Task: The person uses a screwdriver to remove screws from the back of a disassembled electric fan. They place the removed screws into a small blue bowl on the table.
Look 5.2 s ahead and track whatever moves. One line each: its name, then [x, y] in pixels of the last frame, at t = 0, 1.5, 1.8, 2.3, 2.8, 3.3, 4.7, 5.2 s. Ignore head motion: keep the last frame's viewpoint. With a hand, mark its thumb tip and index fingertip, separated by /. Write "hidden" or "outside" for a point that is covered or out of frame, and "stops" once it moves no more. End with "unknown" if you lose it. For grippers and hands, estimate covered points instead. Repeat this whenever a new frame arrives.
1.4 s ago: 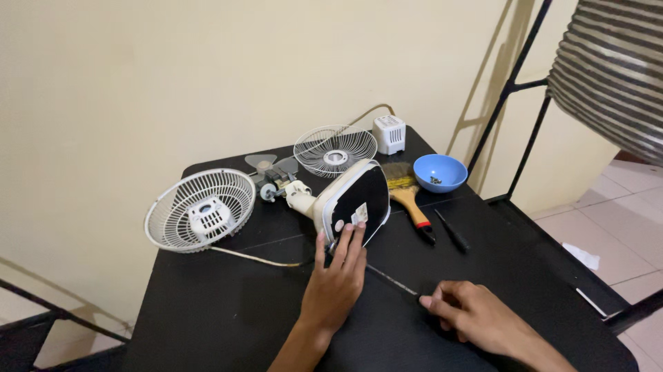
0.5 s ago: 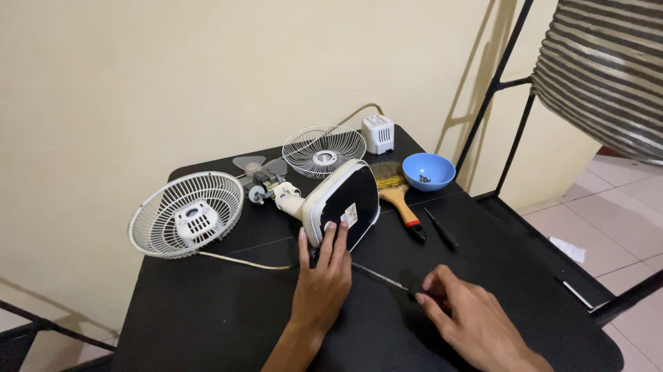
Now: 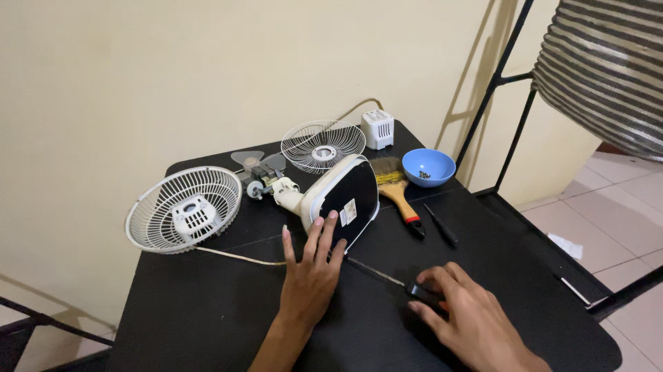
long screwdriver with black and red handle: [410, 288] [414, 288] [416, 288] [439, 287] [444, 284] [453, 272] [483, 226] [481, 229]
small dark screw: hidden hidden hidden [370, 245] [375, 242] [388, 221] hidden hidden
left hand: [341, 255]/[341, 244] [342, 252]/[335, 255] [346, 250]/[335, 258] [348, 252]/[336, 256] [351, 251]/[338, 255] [399, 261]/[396, 252] [429, 167]/[427, 162] [433, 171]/[425, 167]
right hand: [415, 309]/[425, 291] [423, 308]/[421, 278] [425, 310]/[422, 277] [442, 304]/[442, 277] [447, 304]/[448, 283] [459, 287]/[457, 263] [490, 235]/[491, 231] [487, 236]/[490, 235]

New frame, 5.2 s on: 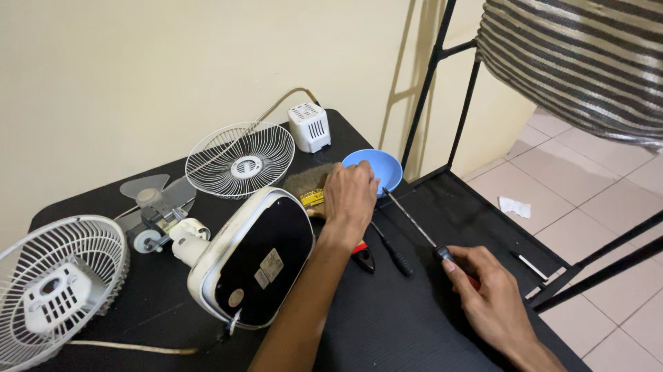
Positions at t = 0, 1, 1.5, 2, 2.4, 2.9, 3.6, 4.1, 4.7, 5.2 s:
long screwdriver with black and red handle: [438, 250] [426, 269] [427, 285] [420, 294] [417, 292] [416, 294] [420, 293] [349, 338] [341, 349] [340, 342]
left hand: [378, 180]/[369, 176] [358, 256]/[351, 249] [319, 328]/[316, 319] [252, 343]/[246, 338] [226, 325]/[158, 298] [247, 325]/[180, 281] [248, 326]/[180, 281] [250, 321]/[190, 274] [249, 324]/[183, 280] [247, 326]/[181, 280]
right hand: [445, 262]/[449, 255] [436, 284]/[436, 264] [432, 299]/[440, 279] [421, 308]/[434, 291] [421, 308]/[434, 291] [419, 315]/[435, 293] [423, 311]/[430, 285] [363, 361]/[348, 323] outside/[338, 333] [344, 363]/[326, 318]

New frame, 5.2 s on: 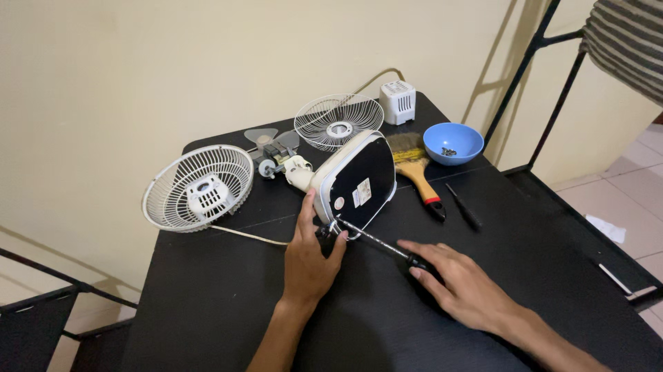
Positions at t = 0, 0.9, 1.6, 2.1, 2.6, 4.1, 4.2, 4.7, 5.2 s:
long screwdriver with black and red handle: [412, 259] [405, 253] [403, 257] [414, 254] [469, 231] [505, 243] [505, 243] [505, 243] hidden
small black screwdriver: [464, 207] [464, 207] [464, 207] [464, 207] [464, 207] [464, 207] [470, 195] [457, 190] [385, 194]
left hand: [345, 233]/[307, 190] [341, 228]/[311, 190] [340, 227]/[311, 191] [340, 226]/[309, 189] [344, 232]/[308, 189] [345, 231]/[305, 189] [345, 230]/[305, 188] [347, 229]/[305, 184] [337, 217]/[301, 177]
right hand: [415, 273]/[401, 243] [400, 259]/[391, 243] [403, 258]/[391, 239] [409, 261]/[402, 240] [462, 246]/[460, 211] [467, 214]/[477, 192] [469, 214]/[477, 198] [453, 205]/[456, 187] [394, 208]/[391, 191]

